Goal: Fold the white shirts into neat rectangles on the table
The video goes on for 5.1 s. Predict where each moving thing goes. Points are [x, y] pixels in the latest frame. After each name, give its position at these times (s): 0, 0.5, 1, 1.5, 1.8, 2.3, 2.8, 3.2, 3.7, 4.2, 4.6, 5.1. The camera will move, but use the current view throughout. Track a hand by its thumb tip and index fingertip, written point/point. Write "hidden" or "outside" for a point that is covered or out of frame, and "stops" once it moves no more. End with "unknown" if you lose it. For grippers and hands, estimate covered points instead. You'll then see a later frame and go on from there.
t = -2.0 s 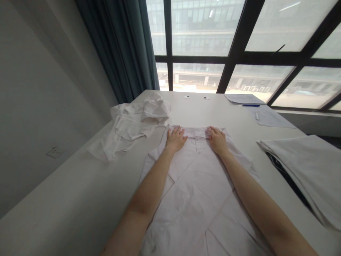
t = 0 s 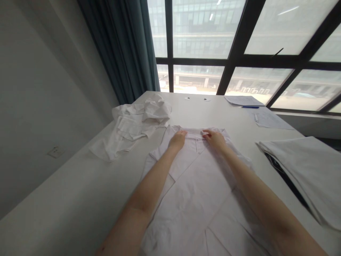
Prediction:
white collared shirt: [197, 189] [197, 189] [197, 189] [198, 190] [199, 193] [206, 219] [204, 217] [202, 180] [202, 191] [202, 190] [203, 192] [203, 193]
left hand: [183, 135]/[187, 133] [187, 136]/[189, 129] [184, 132]/[183, 128] [183, 129]/[182, 127] [182, 130]/[179, 128] [174, 221]/[176, 226] [167, 226]/[176, 227] [170, 179]/[179, 175] [169, 217]/[177, 213] [152, 214]/[165, 206] [150, 213]/[165, 205] [157, 211]/[168, 201]
right hand: [205, 135]/[203, 131] [202, 136]/[197, 131] [205, 134]/[206, 129] [212, 130]/[211, 128] [220, 134]/[222, 133] [257, 244]/[264, 250] [244, 239]/[247, 246] [231, 186]/[232, 187] [251, 225]/[244, 229] [264, 228]/[255, 219] [271, 224]/[262, 219] [243, 242]/[231, 219]

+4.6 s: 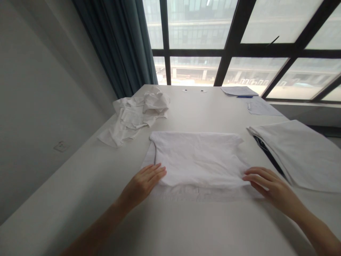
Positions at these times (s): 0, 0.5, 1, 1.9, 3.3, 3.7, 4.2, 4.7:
left hand: [155, 179]/[168, 174] [161, 179]/[170, 173] [155, 182]/[168, 178] [174, 185]/[182, 176] [158, 175]/[159, 160] [156, 172]/[158, 159] [174, 185]/[179, 169] [175, 189]/[179, 171]
right hand: [250, 183]/[243, 180] [227, 195]/[219, 180] [219, 195]/[207, 190] [230, 177]/[226, 165] [244, 179]/[239, 171] [245, 175]/[239, 166] [235, 182]/[229, 167] [241, 176]/[236, 168]

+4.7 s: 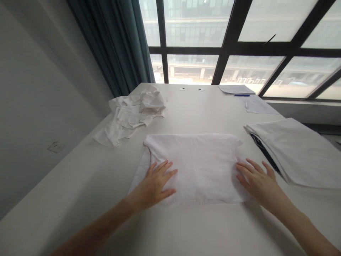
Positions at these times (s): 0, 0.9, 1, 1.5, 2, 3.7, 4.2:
left hand: [173, 189]/[177, 171] [177, 150]/[175, 139] [174, 148]/[172, 137] [150, 137]/[153, 133] [148, 132]/[151, 130] [148, 133]/[148, 132] [148, 132]/[150, 133]
right hand: [239, 174]/[234, 167] [209, 149]/[207, 139] [212, 147]/[211, 138] [228, 140]/[229, 134] [233, 136]/[237, 130] unknown

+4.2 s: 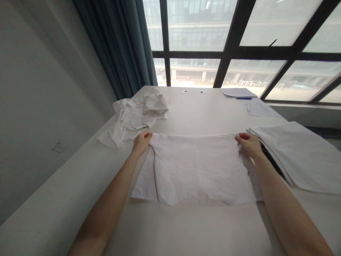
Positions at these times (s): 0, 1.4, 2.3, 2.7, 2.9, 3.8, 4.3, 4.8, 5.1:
left hand: [151, 134]/[152, 135] [149, 169]/[151, 161] [160, 188]/[156, 192] [172, 200]/[174, 193] [174, 203]/[178, 198] [158, 192]/[168, 188] [179, 182]/[182, 181] [188, 199]/[193, 175] [185, 206]/[195, 182]
right hand: [235, 137]/[236, 136] [241, 181]/[252, 192] [246, 187]/[258, 197] [235, 199]/[233, 191] [227, 203]/[221, 199] [233, 203]/[232, 208] [219, 182]/[212, 179] [207, 194]/[198, 175] [210, 203]/[202, 178]

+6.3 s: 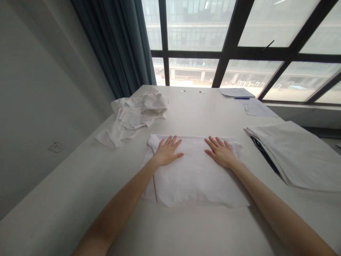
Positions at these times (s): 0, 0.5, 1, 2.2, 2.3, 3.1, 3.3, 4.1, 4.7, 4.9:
right hand: [206, 150]/[206, 139] [219, 148]/[219, 139] [221, 147]/[223, 139] [207, 154]/[205, 144] [210, 152]/[208, 143] [211, 151]/[210, 142] unknown

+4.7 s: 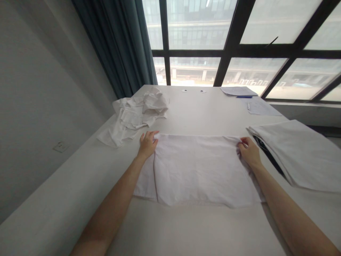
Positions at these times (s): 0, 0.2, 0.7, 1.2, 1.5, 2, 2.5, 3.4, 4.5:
left hand: [156, 139]/[158, 132] [155, 137]/[158, 130] [152, 137]/[152, 131] [151, 136]/[151, 134] [152, 137]/[155, 136] [156, 137]/[160, 136] [156, 138]/[159, 133] [154, 139]/[157, 132] [152, 137]/[153, 130]
right hand: [239, 143]/[239, 140] [239, 143]/[242, 139] [239, 139]/[239, 139] [244, 140]/[247, 135] [244, 142]/[239, 140] [240, 144]/[234, 140] [238, 144]/[235, 135] [236, 143]/[235, 133] [239, 142]/[240, 137]

